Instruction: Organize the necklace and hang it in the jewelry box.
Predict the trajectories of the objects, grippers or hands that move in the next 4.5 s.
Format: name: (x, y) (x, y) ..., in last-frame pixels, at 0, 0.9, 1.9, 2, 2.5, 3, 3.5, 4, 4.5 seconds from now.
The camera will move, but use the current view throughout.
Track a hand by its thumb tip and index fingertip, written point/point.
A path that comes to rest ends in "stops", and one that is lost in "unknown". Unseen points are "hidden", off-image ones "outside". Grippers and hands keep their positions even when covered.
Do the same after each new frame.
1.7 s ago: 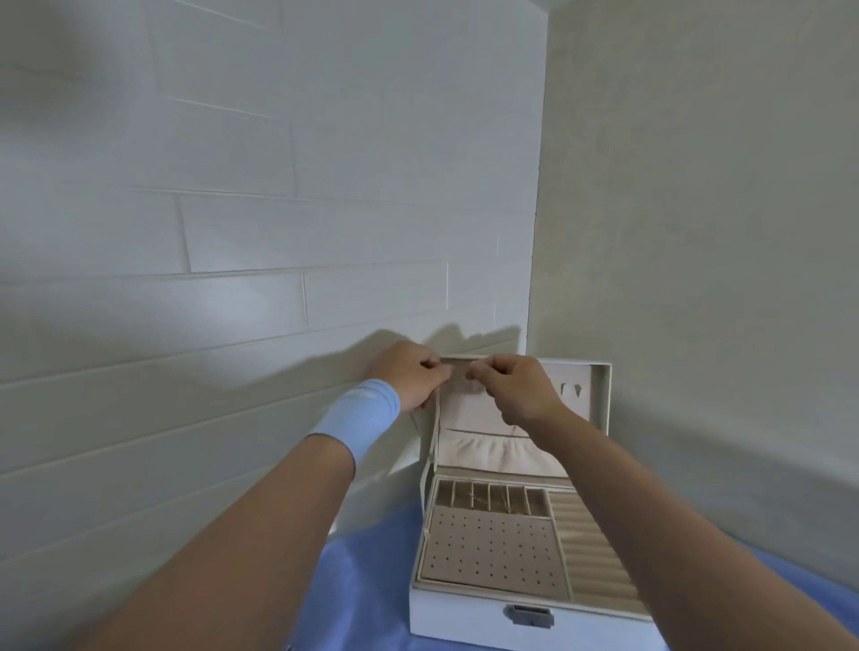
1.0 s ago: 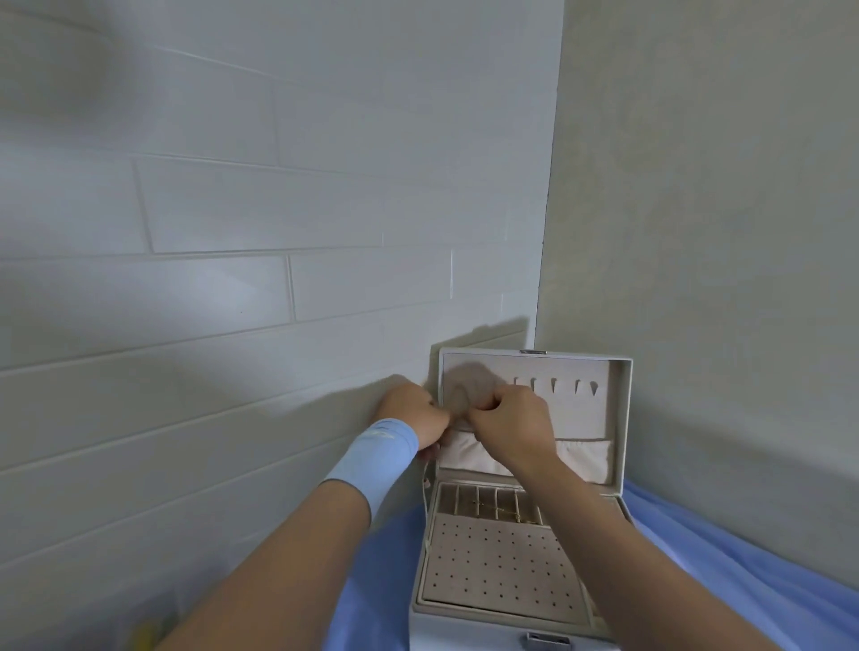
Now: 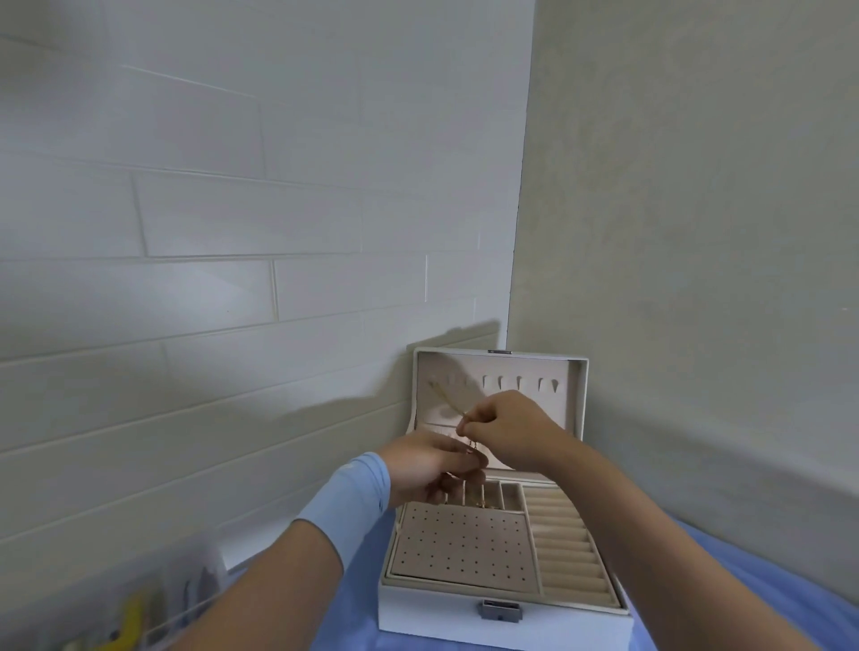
gold chain necklace: (463, 416) (453, 405) (433, 399) stops
left hand: (476, 465)/(485, 470) (438, 424)/(450, 423) (434, 434)/(427, 437) (432, 436)/(427, 435) (432, 537)/(428, 537) outside (388, 607)/(391, 628) (406, 562)/(414, 571) (409, 570)/(407, 573)
right hand: (464, 427)/(463, 443) (474, 376)/(471, 392) (457, 433)/(442, 447) (464, 430)/(444, 441) (443, 560)/(448, 581) outside (428, 617)/(439, 635) (442, 565)/(439, 580) (426, 564)/(419, 582)

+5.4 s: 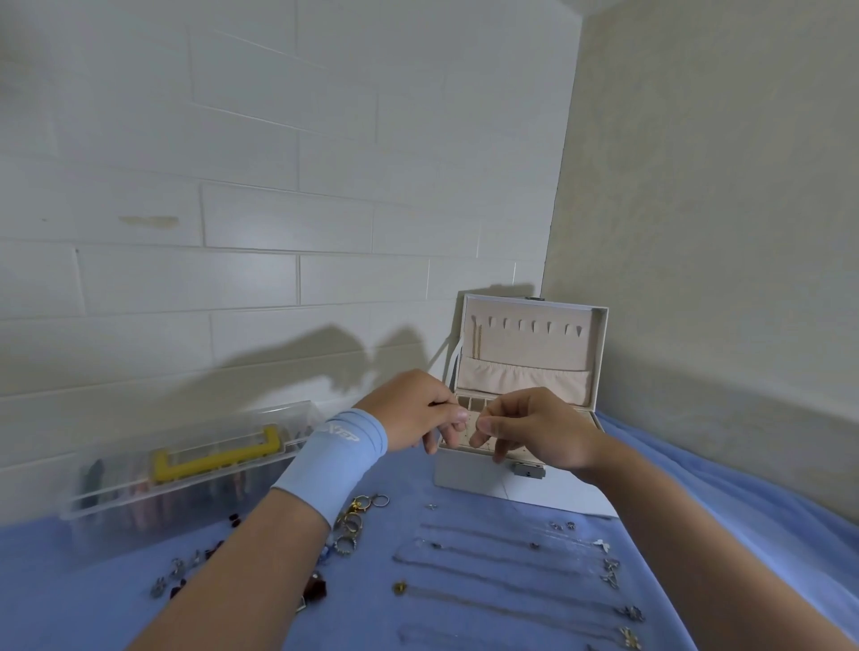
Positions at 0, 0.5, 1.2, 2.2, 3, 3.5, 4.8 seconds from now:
thin silver necklace with small pendant: (479, 463) (500, 421) (521, 342) (497, 339) (494, 353) (506, 341) (500, 341)
left hand: (462, 407)/(456, 428) (467, 353)/(471, 369) (482, 301)/(474, 308) (471, 310)/(463, 321) (486, 349)/(489, 363) (510, 357)/(512, 362) (482, 362)/(479, 364)
right hand: (481, 422)/(483, 439) (486, 359)/(486, 398) (508, 281)/(515, 296) (509, 311)/(514, 321) (491, 339)/(486, 355) (505, 333)/(505, 345) (507, 338)/(495, 336)

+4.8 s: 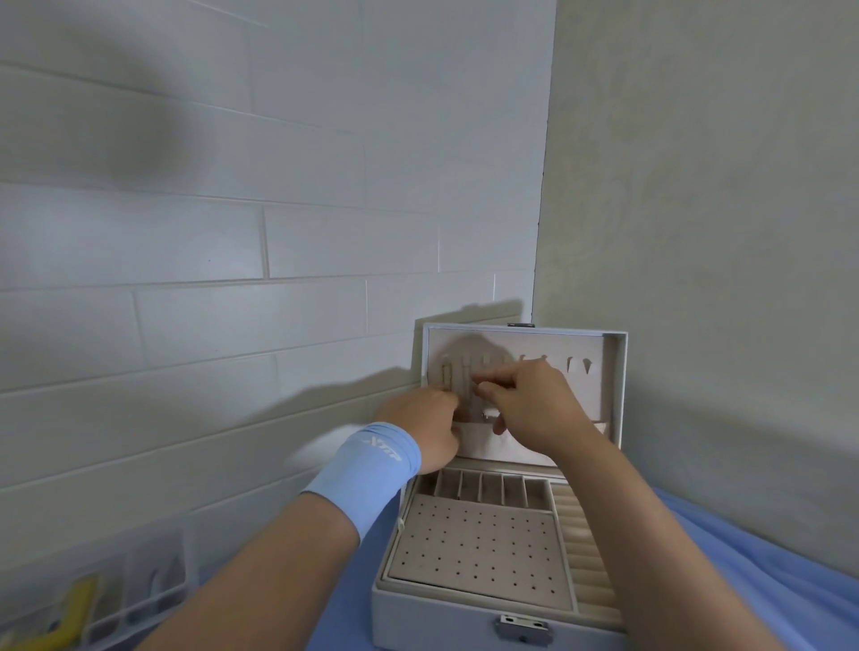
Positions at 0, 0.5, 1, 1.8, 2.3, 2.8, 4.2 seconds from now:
silver necklace with white butterfly pendant: hidden hidden outside outside (379, 639) (318, 627) (499, 399)
left hand: (452, 420)/(449, 421) (448, 424)/(456, 418) (399, 542)/(402, 545) outside (379, 586)/(371, 610) (382, 535)/(379, 557) (465, 361)/(458, 386)
right hand: (485, 385)/(469, 381) (492, 410)/(471, 402) (428, 547)/(419, 552) outside (401, 583)/(411, 615) (435, 483)/(439, 517) (510, 360)/(506, 367)

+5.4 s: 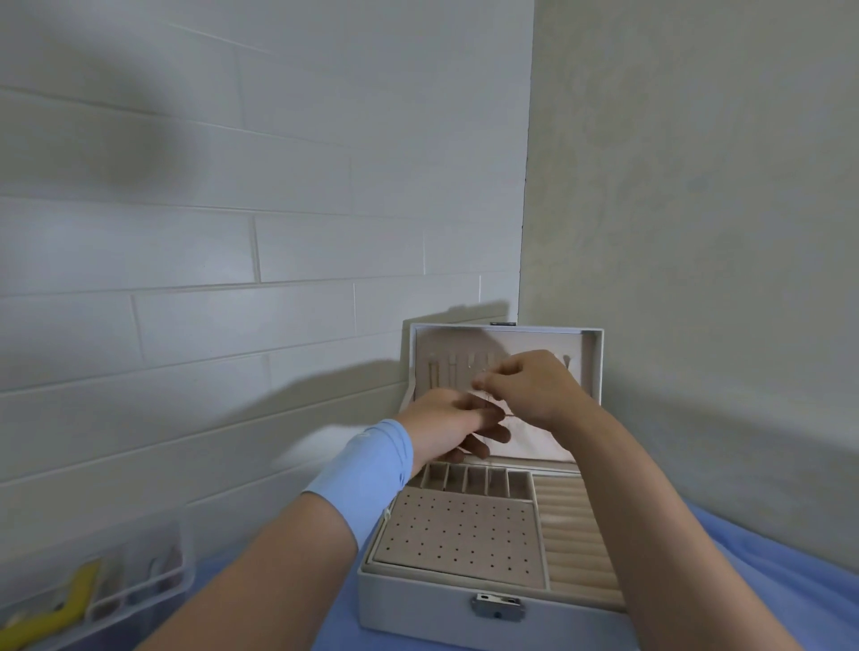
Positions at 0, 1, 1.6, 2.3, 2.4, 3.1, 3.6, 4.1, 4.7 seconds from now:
silver necklace with white butterfly pendant: (483, 400) (478, 386) (467, 388) (468, 382) stops
left hand: (498, 411)/(504, 419) (452, 422)/(458, 416) (451, 417)/(463, 407) (440, 428)/(456, 403) (439, 427)/(454, 407) (431, 417)/(440, 406) (429, 419)/(444, 407) (394, 478)/(405, 480) outside
right hand: (479, 378)/(476, 392) (488, 364)/(479, 372) (479, 422)/(462, 410) (477, 428)/(483, 413) (460, 428)/(482, 417) (454, 436)/(470, 428) (467, 420)/(466, 414) (405, 518)/(402, 526) outside

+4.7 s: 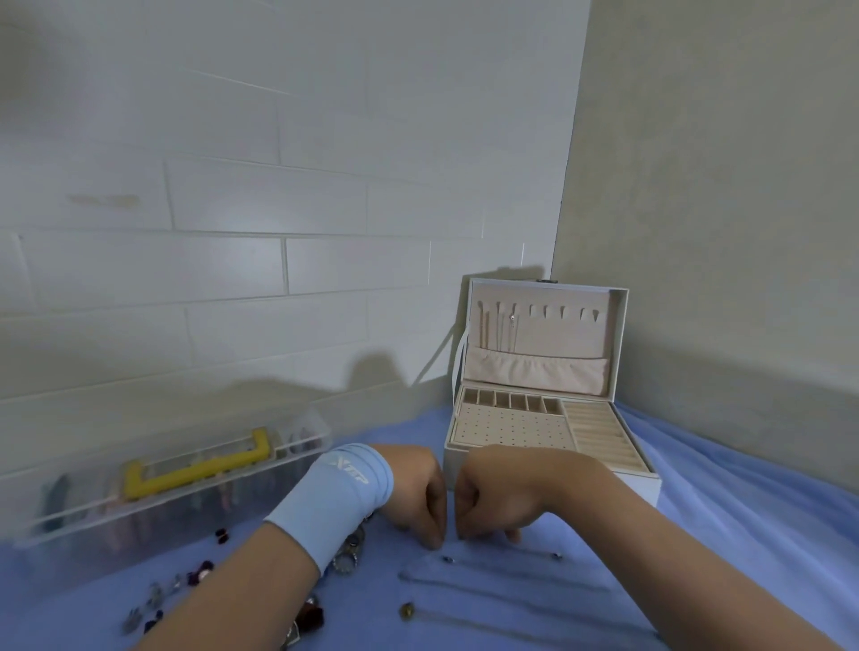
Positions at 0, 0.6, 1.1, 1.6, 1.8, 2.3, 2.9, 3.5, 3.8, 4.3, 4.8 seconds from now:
dark silver necklace with elongated pendant: (536, 552) (512, 507) (513, 473) (551, 404) (551, 387) (571, 351) (540, 337) (533, 349) (539, 335) (544, 350) (544, 340)
left hand: (439, 542)/(439, 537) (456, 435)/(460, 440) (467, 396)/(474, 409) (473, 356)/(458, 369) (489, 311)/(477, 319) (510, 300)/(505, 315) (509, 315)/(496, 326) (531, 352)/(537, 363) (539, 350)/(540, 345) (544, 344)/(547, 356) (518, 337)/(523, 344)
right hand: (466, 525)/(470, 534) (463, 443)/(468, 461) (476, 385)/(479, 408) (527, 339)/(541, 351) (542, 292)/(568, 320) (552, 296)/(548, 315) (552, 304)/(549, 310) (525, 331)/(521, 349) (540, 321)/(537, 332) (548, 373)/(541, 375) (544, 336)/(544, 349)

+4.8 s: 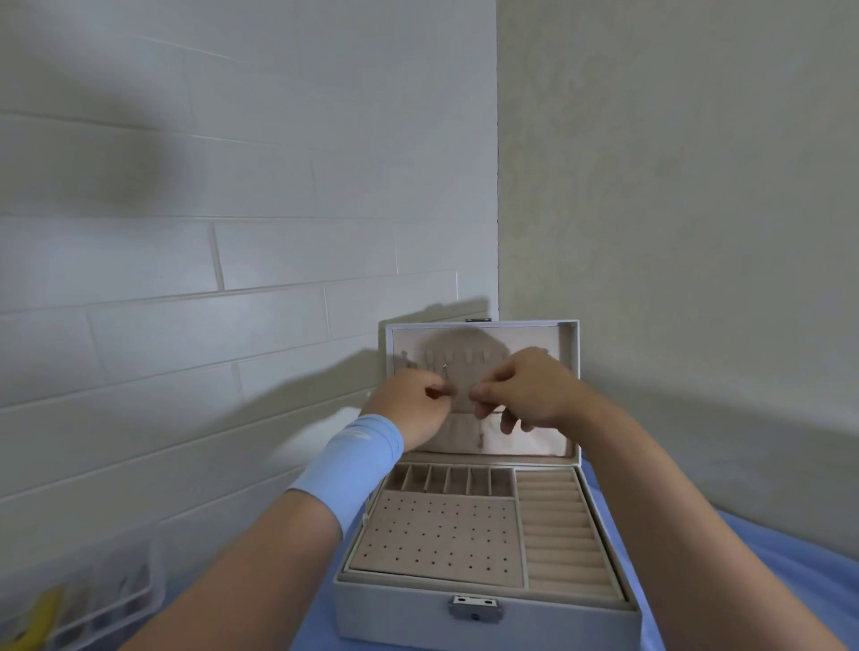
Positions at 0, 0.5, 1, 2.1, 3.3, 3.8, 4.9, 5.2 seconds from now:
dark silver necklace with elongated pendant: (474, 400) (473, 388) (468, 384) stops
silver necklace with clasp and openwork pendant: hidden hidden hidden outside outside (430, 453) (489, 412) (485, 416)
left hand: (447, 395)/(457, 402) (454, 423)/(454, 411) (458, 424)/(461, 404) outside (314, 486)/(322, 517) (413, 366)/(416, 383) (462, 371)/(458, 399) (486, 403)/(495, 424)
right hand: (477, 392)/(478, 409) (480, 377)/(475, 393) (477, 411)/(463, 401) outside (386, 493)/(363, 534) (467, 347)/(460, 370) (510, 371)/(523, 388) (485, 375)/(480, 402)

